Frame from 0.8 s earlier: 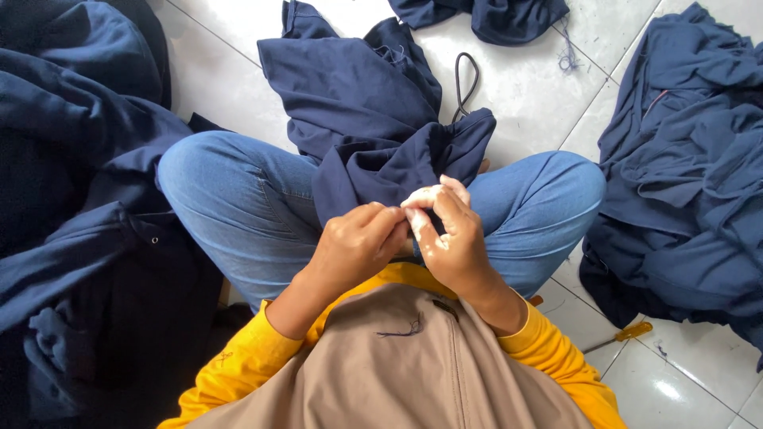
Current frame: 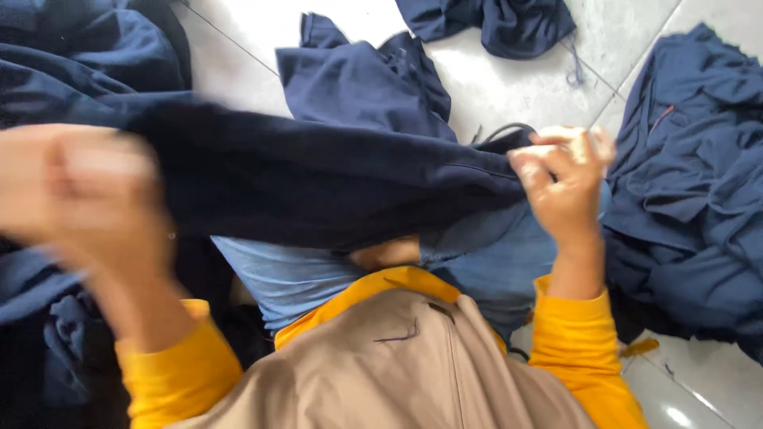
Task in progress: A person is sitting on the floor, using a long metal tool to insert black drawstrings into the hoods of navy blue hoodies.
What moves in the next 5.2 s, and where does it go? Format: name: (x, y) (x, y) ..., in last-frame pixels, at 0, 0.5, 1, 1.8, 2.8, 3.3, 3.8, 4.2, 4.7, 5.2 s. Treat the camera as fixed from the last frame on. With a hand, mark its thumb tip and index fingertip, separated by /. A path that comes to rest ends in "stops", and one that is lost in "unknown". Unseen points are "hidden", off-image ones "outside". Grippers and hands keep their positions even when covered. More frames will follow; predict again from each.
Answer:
navy blue hoodie: (364, 161) (382, 137) (382, 139) (384, 139) (373, 168) (376, 140) (384, 139) stops
left hand: (198, 156)/(201, 153) (404, 209)/(404, 197) (405, 205)/(412, 200) (417, 218)/(419, 198) (156, 138)/(160, 140) (417, 214)/(415, 206) (401, 212)/(396, 208) (401, 206)/(407, 199) (412, 209)/(412, 195) (400, 205)/(411, 198)
right hand: (515, 162)/(517, 165) (429, 199)/(429, 188) (417, 205)/(417, 194) (434, 205)/(439, 194) (623, 179)/(600, 192) (427, 209)/(422, 198) (422, 207)/(419, 199) (411, 210)/(409, 203) (429, 200)/(431, 204) (417, 205)/(423, 202)

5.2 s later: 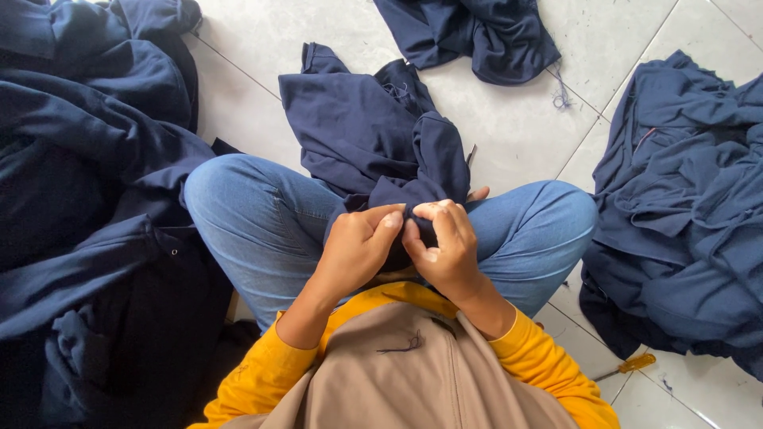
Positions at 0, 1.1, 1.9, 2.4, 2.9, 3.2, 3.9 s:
navy blue hoodie: (379, 153) (331, 168) (372, 149) (371, 150) (375, 149) (393, 168) (383, 165)
left hand: (395, 216)/(405, 209) (111, 91)/(135, 97) (408, 218)/(406, 210) (407, 225)/(410, 211) (413, 229)/(424, 215) (436, 216)/(427, 198) (387, 235)/(389, 218)
right hand: (411, 215)/(417, 213) (469, 235)/(456, 233) (424, 203)/(423, 202) (432, 204)/(435, 204) (437, 211)/(441, 208) (549, 210)/(552, 212) (462, 208)/(468, 204)

